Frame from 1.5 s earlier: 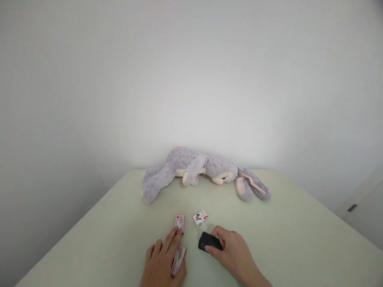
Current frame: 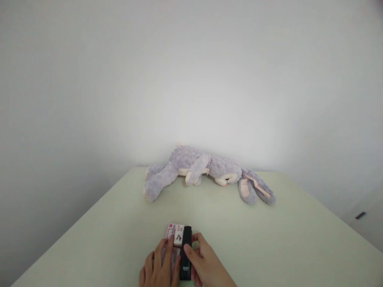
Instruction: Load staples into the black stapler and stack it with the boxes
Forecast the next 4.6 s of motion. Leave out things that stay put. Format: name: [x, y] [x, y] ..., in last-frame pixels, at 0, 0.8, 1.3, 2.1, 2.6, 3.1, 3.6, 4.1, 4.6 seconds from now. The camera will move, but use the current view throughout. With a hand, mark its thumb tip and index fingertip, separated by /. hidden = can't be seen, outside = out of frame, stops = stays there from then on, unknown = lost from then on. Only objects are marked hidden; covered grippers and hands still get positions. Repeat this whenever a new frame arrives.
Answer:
black stapler: [186, 252] [148, 239] stops
red and white staple box with picture: [175, 258] [135, 248] stops
red and white staple box: [170, 234] [135, 227] stops
small white box of clips: [178, 235] [143, 226] stops
left hand: [173, 259]/[172, 238] [127, 244]/[130, 228] [199, 256]/[200, 234] stops
right hand: [186, 242]/[185, 245] [162, 228]/[160, 233] [215, 259]/[217, 235] unknown

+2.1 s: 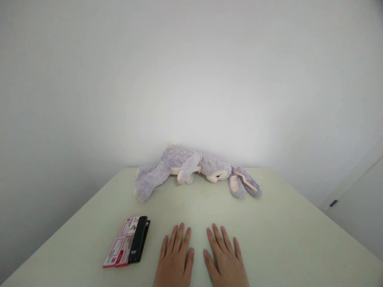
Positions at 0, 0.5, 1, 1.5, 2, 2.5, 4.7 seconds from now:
black stapler: [139, 239] [139, 239] [139, 239] [139, 239] [139, 239] [139, 239] [201, 228]
left hand: [189, 250]/[191, 230] [189, 250]/[191, 230] [189, 250]/[191, 230] [189, 250]/[192, 230] [189, 250]/[192, 230] [189, 250]/[191, 230] [194, 263]/[195, 239]

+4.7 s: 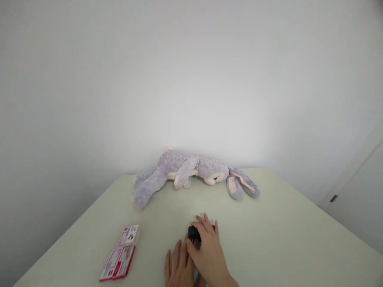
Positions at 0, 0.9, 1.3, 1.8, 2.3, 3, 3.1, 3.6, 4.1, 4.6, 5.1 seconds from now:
black stapler: [199, 233] [204, 229] [204, 229] [204, 229] [204, 229] [204, 229] [204, 229] [214, 246] [214, 247] [216, 246] [201, 247]
red and white staple box with picture: [124, 261] [175, 266] [198, 268] [203, 261] [202, 261] [207, 262] [205, 262] [208, 269] stops
right hand: [195, 240]/[190, 227] [245, 246]/[242, 241] [201, 258]/[206, 269] [218, 253]/[214, 251] [213, 255]/[208, 255] [212, 272]/[205, 252] [207, 270]/[202, 260] [204, 253]/[199, 254] [210, 253]/[206, 250] [231, 254]/[231, 253] [208, 255]/[206, 249]

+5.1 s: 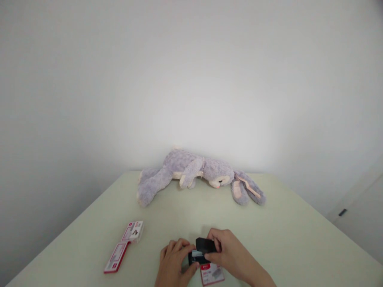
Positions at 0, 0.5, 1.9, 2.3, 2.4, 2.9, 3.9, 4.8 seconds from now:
black stapler: [204, 250] [208, 243] [204, 249] [204, 250] [204, 249] [205, 252] stops
red and white staple box: [116, 257] [116, 257] hidden [172, 263] [188, 257] [195, 259] [195, 259] hidden
red and white staple box: [128, 231] [128, 231] [128, 231] [128, 231] [128, 231] [128, 231] [163, 259] [194, 259]
left hand: [197, 266]/[198, 249] outside unknown
right hand: [212, 259]/[210, 253] [211, 246]/[212, 241] [203, 251]/[202, 242] [203, 252]/[202, 243] [203, 252]/[202, 244] [204, 254]/[201, 246] [204, 253]/[202, 245] [214, 263]/[215, 243]

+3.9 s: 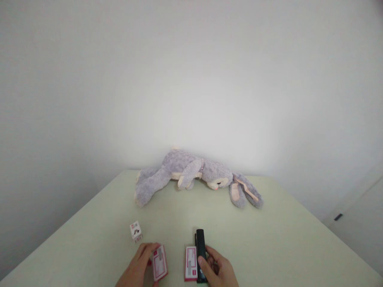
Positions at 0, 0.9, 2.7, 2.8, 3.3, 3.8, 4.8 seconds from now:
black stapler: [201, 254] [200, 257] [200, 257] [200, 257] [201, 257] [228, 251] [271, 245]
red and white staple box: [159, 262] [190, 263] [190, 263] [190, 263] [190, 264] [221, 260] [265, 252]
small white box of clips: [136, 231] [136, 231] [179, 231] [178, 234] [190, 239] [215, 236] [252, 230]
left hand: [151, 284]/[161, 248] [159, 242]/[158, 233] [178, 227]/[178, 214] [173, 223]/[173, 217] [187, 237]/[191, 238] [219, 251]/[215, 240] [187, 254]/[190, 239]
right hand: [200, 257]/[199, 248] [210, 267]/[212, 247] [193, 275]/[203, 244] [193, 275]/[203, 244] [198, 274]/[210, 254] [229, 276]/[226, 246] [229, 277]/[224, 258]

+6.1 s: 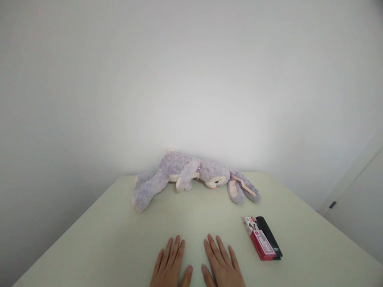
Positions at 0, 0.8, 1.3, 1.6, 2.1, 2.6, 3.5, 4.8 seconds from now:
left hand: [187, 267]/[185, 243] [187, 267]/[185, 243] [187, 266]/[185, 243] [186, 266]/[185, 243] [187, 268]/[186, 243] [190, 270]/[187, 245] [191, 271]/[187, 245] [219, 266]/[220, 251]

